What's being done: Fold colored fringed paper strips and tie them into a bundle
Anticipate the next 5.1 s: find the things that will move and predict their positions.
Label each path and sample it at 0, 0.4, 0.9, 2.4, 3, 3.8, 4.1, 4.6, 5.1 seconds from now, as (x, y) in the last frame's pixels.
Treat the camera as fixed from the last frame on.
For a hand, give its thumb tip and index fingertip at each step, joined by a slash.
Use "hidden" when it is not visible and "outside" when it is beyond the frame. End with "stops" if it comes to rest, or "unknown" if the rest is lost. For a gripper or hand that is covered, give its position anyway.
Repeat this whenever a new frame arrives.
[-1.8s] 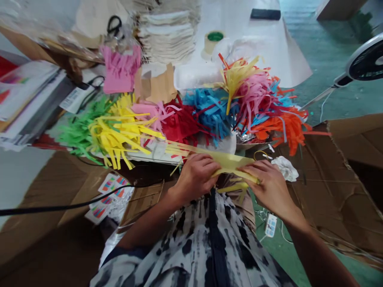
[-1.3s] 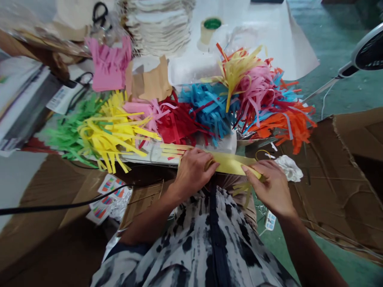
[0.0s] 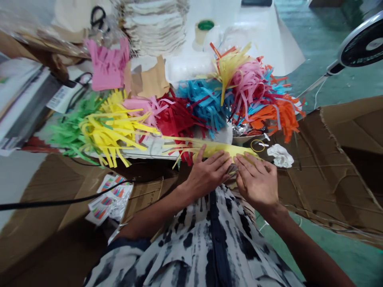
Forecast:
pale yellow fringed paper: (227, 151) (222, 153) (224, 155) (218, 152) (227, 153) (225, 151) (226, 152) (229, 154) (225, 151)
left hand: (228, 173)/(233, 163) (201, 153)/(200, 154) (217, 161)/(218, 160) (197, 153)/(204, 154) (222, 154)/(220, 153) (213, 146)/(208, 145) (218, 156)/(223, 154) (221, 154)/(220, 154) (217, 149)/(213, 147)
right hand: (241, 172)/(235, 161) (236, 168)/(237, 159) (235, 164)/(234, 160) (240, 166)/(232, 160) (234, 159)/(234, 155) (239, 153)/(242, 153) (238, 160)/(232, 155) (241, 160)/(239, 157) (237, 153)/(238, 155)

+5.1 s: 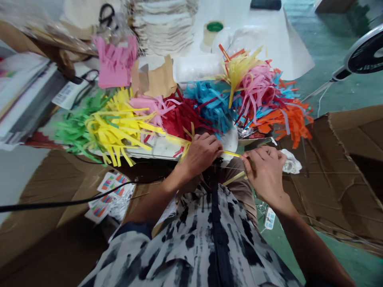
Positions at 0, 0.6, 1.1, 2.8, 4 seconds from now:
pale yellow fringed paper: (230, 154) (230, 159) (232, 163) (164, 144) (169, 143)
left hand: (222, 151)/(219, 150) (225, 164)/(227, 161) (228, 169)/(228, 167) (179, 120)/(180, 119) (181, 127)/(183, 129)
right hand: (243, 156)/(244, 158) (239, 164)/(233, 158) (240, 163)/(237, 159) unknown

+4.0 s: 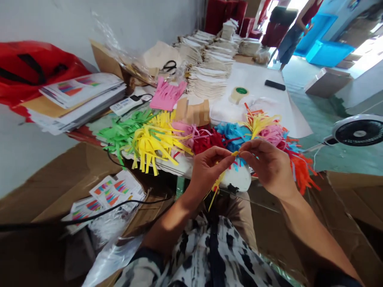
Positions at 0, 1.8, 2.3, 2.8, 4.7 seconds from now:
pale yellow fringed paper: (226, 166) hidden hidden (260, 126) (260, 126)
bright green fringed paper stack: (121, 132) (121, 132) (121, 132) (128, 128) (120, 135)
left hand: (237, 157)/(233, 158) (216, 154)/(217, 154) (118, 148)/(122, 147) (108, 128)/(110, 134) (93, 126)/(101, 125)

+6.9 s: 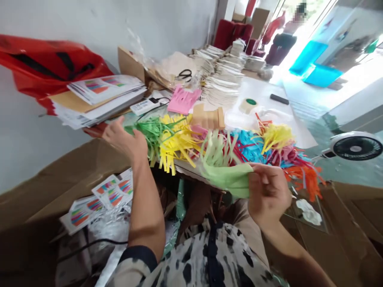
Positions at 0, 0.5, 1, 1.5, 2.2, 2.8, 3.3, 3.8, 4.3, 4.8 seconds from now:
light green fringed paper: (227, 174) (338, 218) outside (306, 221) (279, 192) (274, 192) (271, 190) (271, 189) (273, 190) (269, 190)
bright green fringed paper stack: (150, 132) (141, 134) stops
left hand: (137, 131)/(125, 119) (331, 214)/(323, 198) (358, 234)/(350, 231) (277, 205)/(283, 192) (265, 203)/(270, 195) (264, 191)/(260, 193) (261, 186)/(256, 185) (261, 192)/(257, 185) (259, 192)/(259, 184) (255, 181)/(250, 181)
right hand: (252, 168)/(247, 165) (328, 198)/(317, 195) outside/(354, 200) (313, 212)/(306, 215) (280, 198)/(284, 181) (278, 199)/(275, 195) (272, 192)/(276, 194) (279, 194)/(276, 192) (282, 192)/(278, 195) (277, 191)/(280, 197)

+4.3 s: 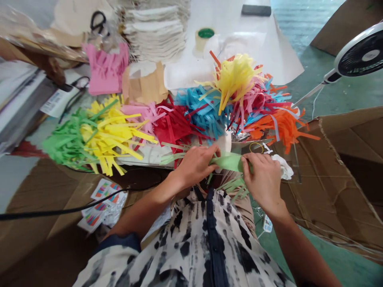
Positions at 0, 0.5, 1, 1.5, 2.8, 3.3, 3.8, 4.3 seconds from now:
left hand: (218, 165)/(218, 156) (214, 154)/(211, 155) (217, 153)/(218, 146) (224, 163)/(227, 168) (226, 181)/(230, 175) (195, 149)/(189, 154) (222, 172)/(221, 171) (215, 162)/(210, 163)
right hand: (243, 158)/(242, 161) (239, 158)/(245, 163) (246, 159)/(246, 156) (241, 185)/(229, 174) (243, 187)/(243, 178) (239, 177)/(236, 172) (245, 173)/(243, 172) (244, 161)/(248, 166)

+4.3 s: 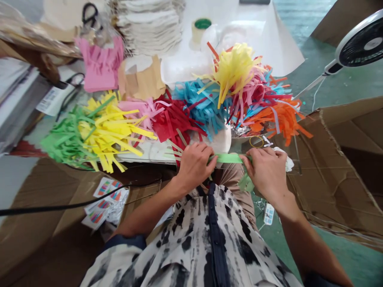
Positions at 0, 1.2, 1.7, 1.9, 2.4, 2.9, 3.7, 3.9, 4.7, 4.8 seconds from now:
light green fringed paper: (228, 159) (235, 162) (230, 168) (227, 167) (228, 161) (228, 160) (234, 162) (232, 162) (230, 159) (230, 167)
left hand: (216, 156)/(211, 157) (223, 171)/(227, 165) (224, 168)/(227, 164) (219, 169)/(221, 166) (214, 161)/(213, 162) (213, 155)/(209, 157) (225, 164)/(225, 164) (225, 159)/(223, 160) (220, 162)/(226, 162) (221, 169)/(226, 167)
right hand: (245, 154)/(249, 159) (251, 174)/(246, 168) (234, 173)/(232, 167) (240, 171)/(234, 168) (247, 168)/(241, 166) (245, 162)/(247, 165) (243, 169)/(245, 169) (239, 165)/(239, 164) (241, 167)/(233, 162) (236, 170)/(232, 163)

